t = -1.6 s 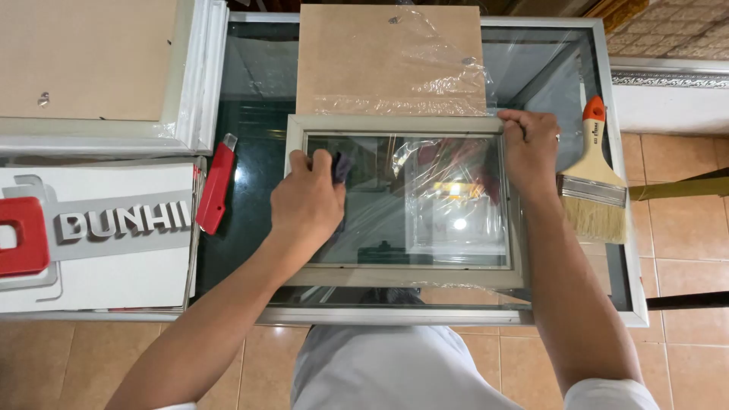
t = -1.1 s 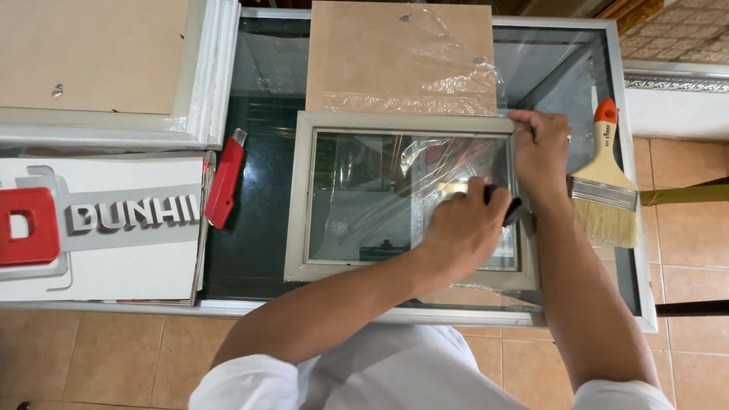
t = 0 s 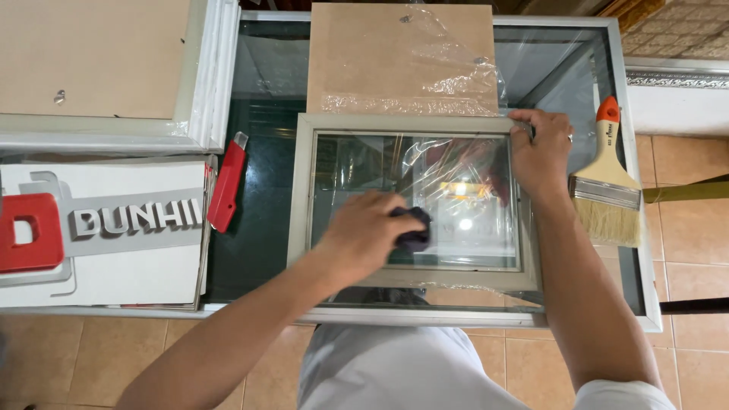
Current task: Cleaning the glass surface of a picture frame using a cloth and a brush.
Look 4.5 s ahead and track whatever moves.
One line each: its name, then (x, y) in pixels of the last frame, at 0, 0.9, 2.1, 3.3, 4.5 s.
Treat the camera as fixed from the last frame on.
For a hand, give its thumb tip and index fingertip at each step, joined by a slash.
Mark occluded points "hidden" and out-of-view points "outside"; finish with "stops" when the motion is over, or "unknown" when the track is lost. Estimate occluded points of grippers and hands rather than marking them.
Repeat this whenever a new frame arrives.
dark navy cloth: (411, 229) (379, 200) (477, 166) (513, 152) (389, 231)
left hand: (391, 236)/(415, 230) (363, 206)/(382, 200) (467, 171)/(474, 159) (492, 155)/(495, 144) (358, 229)/(396, 237)
right hand: (515, 132)/(508, 119) (516, 133)/(510, 120) (519, 132)/(510, 119) (531, 136)/(509, 113) (514, 131)/(508, 118)

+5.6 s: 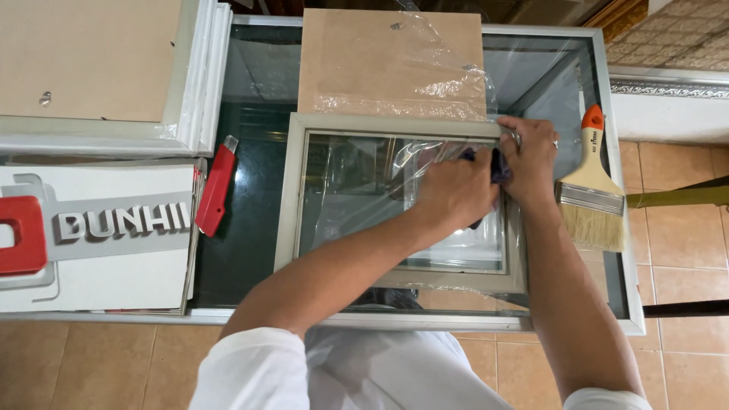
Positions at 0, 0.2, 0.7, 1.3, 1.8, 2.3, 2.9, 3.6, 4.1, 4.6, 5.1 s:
dark navy cloth: (490, 170) (453, 166) (428, 153) (496, 236) (480, 197) (455, 165) (359, 160) (323, 166) (478, 174) (342, 166) (415, 168)
left hand: (491, 184)/(475, 169) (456, 182)/(445, 160) (437, 166)/(416, 155) (492, 251)/(480, 233) (458, 211)/(456, 184) (301, 126)/(303, 118) (297, 127)/(306, 123) (303, 128)/(303, 125) stops
right hand: (503, 141)/(497, 124) (503, 142)/(497, 124) (509, 140)/(498, 126) (511, 138)/(499, 121) (468, 187)/(471, 152) (441, 181)/(468, 151) (358, 184)/(364, 149) (320, 187)/(328, 151) (471, 187)/(487, 160) (338, 182)/(341, 149) (407, 182)/(417, 149)

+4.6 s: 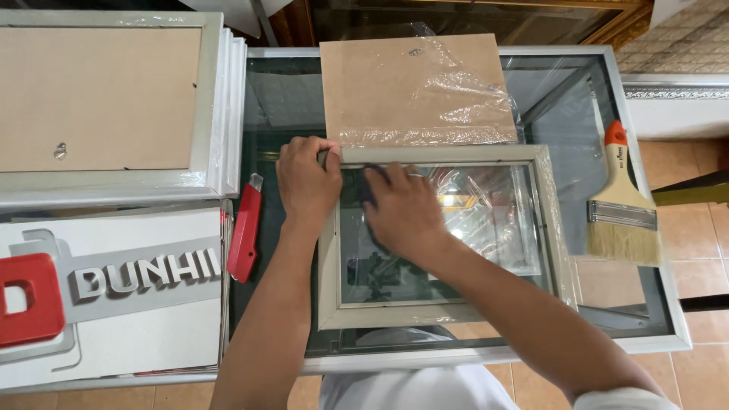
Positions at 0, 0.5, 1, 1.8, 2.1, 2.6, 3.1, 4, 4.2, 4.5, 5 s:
dark navy cloth: (374, 189) (449, 187) (348, 192) (468, 235) (351, 245) (428, 196) (502, 187) (501, 184) (436, 183) (427, 193) (385, 210)
right hand: (370, 207)/(372, 172) (442, 202)/(449, 168) (354, 207)/(345, 176) (465, 251)/(471, 213) (355, 255)/(348, 218) (427, 211)/(438, 168) (500, 196)/(509, 179) (497, 196)/(508, 178) (407, 203)/(414, 181) (417, 218)/(418, 192) (388, 232)/(381, 198)

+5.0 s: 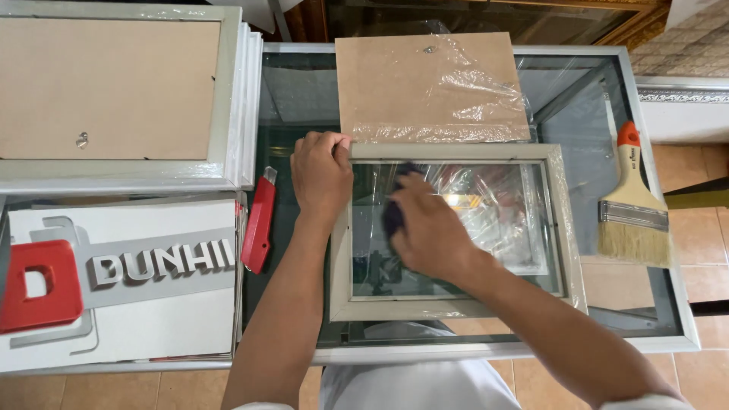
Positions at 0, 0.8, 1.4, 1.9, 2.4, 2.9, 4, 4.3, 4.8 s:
dark navy cloth: (398, 207) (520, 190) (529, 203) (512, 204) (476, 217) (473, 224) (359, 176) (375, 280) (401, 189)
right hand: (400, 229)/(394, 195) (516, 207)/(531, 160) (515, 160)/(521, 157) (506, 211)/(516, 187) (466, 205)/(490, 210) (477, 236)/(478, 209) (368, 188)/(357, 171) (386, 293)/(367, 284) (413, 199)/(405, 179)

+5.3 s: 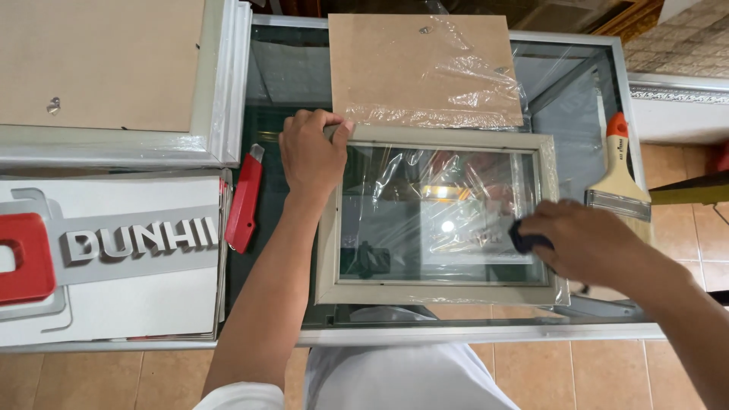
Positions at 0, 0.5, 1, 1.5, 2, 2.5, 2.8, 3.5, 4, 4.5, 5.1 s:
dark navy cloth: (526, 236) (366, 244) (474, 195) (506, 177) (361, 164) (362, 174) (507, 176) (507, 188) (454, 184) (480, 176) (503, 150)
right hand: (538, 244)/(524, 232) (378, 259)/(359, 253) (462, 217)/(475, 179) (497, 194)/(511, 163) (370, 182)/(359, 155) (357, 186)/(362, 163) (505, 181)/(520, 169) (499, 197)/(522, 169) (451, 202)/(456, 165) (487, 178)/(500, 165) (503, 166)/(518, 135)

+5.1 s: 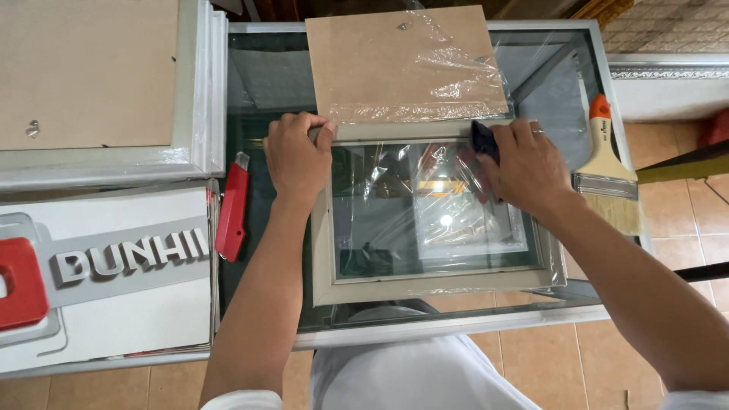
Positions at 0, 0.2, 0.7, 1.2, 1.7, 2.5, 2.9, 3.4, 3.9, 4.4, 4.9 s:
dark navy cloth: (485, 145) (464, 183) (423, 153) (388, 154) (359, 149) (349, 142) (503, 142) (463, 210) (450, 202) (474, 235) (438, 174)
left hand: (331, 127)/(326, 127) (331, 129)/(324, 129) (331, 129)/(328, 128) (332, 129)/(328, 129) (329, 128)/(326, 129) (330, 132)/(323, 128) (332, 126)/(324, 124) (487, 205)/(477, 145) (415, 177)/(436, 159) (467, 246)/(492, 194) (446, 176)/(431, 150)
right hand: (486, 160)/(499, 128) (470, 189)/(459, 178) (424, 157)/(425, 148) (386, 150)/(387, 143) (354, 150)/(351, 141) (347, 147)/(348, 142) (504, 146)/(513, 140) (474, 170)/(453, 162) (460, 218)/(457, 188) (494, 199)/(476, 189) (505, 136)/(514, 118)

